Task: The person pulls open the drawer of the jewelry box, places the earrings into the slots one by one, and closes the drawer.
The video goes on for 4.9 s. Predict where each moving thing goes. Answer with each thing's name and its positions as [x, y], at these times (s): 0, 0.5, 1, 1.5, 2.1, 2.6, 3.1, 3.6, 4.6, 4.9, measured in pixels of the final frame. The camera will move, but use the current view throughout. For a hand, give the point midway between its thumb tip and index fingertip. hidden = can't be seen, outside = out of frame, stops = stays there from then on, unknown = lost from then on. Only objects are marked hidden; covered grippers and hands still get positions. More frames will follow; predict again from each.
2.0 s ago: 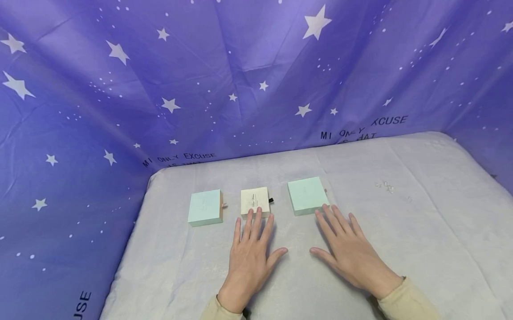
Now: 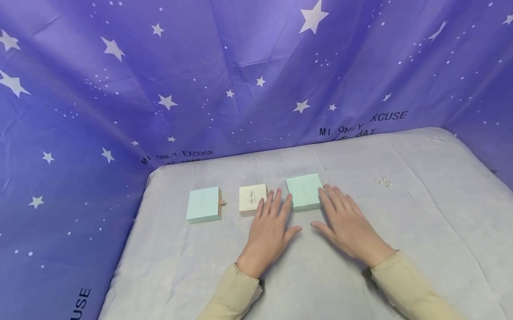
mint green jewelry box with sliding drawer: [305, 192] [305, 192] [306, 191] [305, 190] [305, 190] [306, 192] [306, 200] [306, 209] [305, 214] [305, 215]
left hand: [302, 211] [305, 204] [309, 197] [312, 195] [310, 196] [311, 198] [310, 207] [309, 217] [309, 224] [309, 224]
right hand: [323, 206] [319, 199] [320, 194] [318, 193] [319, 192] [320, 194] [319, 202] [319, 211] [319, 218] [319, 216]

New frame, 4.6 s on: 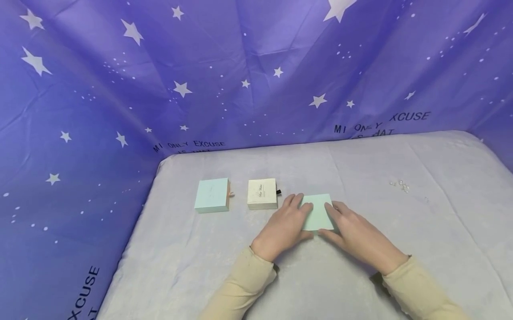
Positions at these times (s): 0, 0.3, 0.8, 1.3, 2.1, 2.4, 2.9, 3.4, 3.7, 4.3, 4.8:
right hand: [330, 217] [331, 215] [338, 207] [340, 208] [342, 215] [343, 215] [352, 214] [364, 214] [371, 213] [374, 212] [378, 212]

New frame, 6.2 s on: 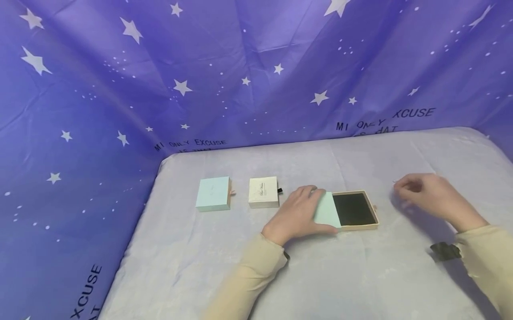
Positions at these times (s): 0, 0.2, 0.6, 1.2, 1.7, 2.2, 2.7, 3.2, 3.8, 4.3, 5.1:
right hand: [402, 191] [409, 184] [411, 180] [410, 181] [406, 181] [405, 179] [405, 179] [405, 178] [408, 176] [412, 175] [412, 178]

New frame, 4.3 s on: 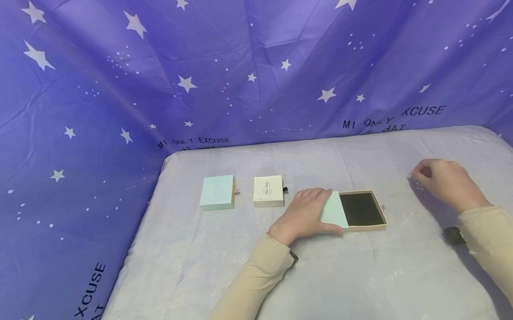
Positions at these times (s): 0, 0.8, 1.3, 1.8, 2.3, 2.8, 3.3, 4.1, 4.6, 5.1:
small silver earring: [411, 177] [412, 180] [412, 179] [412, 180] [412, 179] [401, 175] [384, 183] [366, 200] [362, 205] [359, 204]
right hand: [422, 175] [422, 178] [422, 178] [421, 178] [421, 177] [408, 174] [393, 183] [376, 201] [373, 206] [367, 206]

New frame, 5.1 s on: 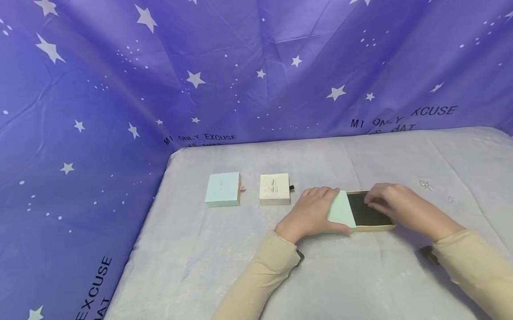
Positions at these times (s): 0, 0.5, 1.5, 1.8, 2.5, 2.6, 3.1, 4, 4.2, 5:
right hand: [376, 206] [373, 202] [372, 207] [372, 204] [391, 184] [396, 182] [412, 181] [425, 185] stops

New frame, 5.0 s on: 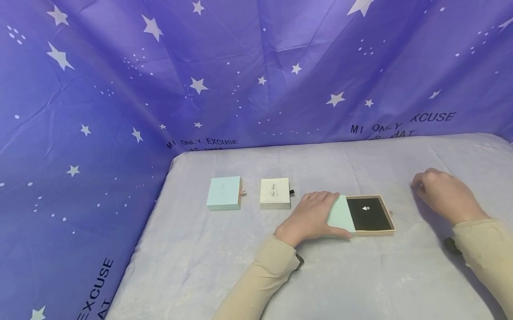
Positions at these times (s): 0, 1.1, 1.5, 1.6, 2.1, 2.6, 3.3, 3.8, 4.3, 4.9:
small silver earring: [420, 185] [407, 184] [401, 187] [400, 188] [386, 196] [374, 207] [369, 214] [369, 218] stops
right hand: [426, 188] [416, 184] [412, 189] [409, 189] [396, 198] [384, 209] [379, 217] [380, 222] stops

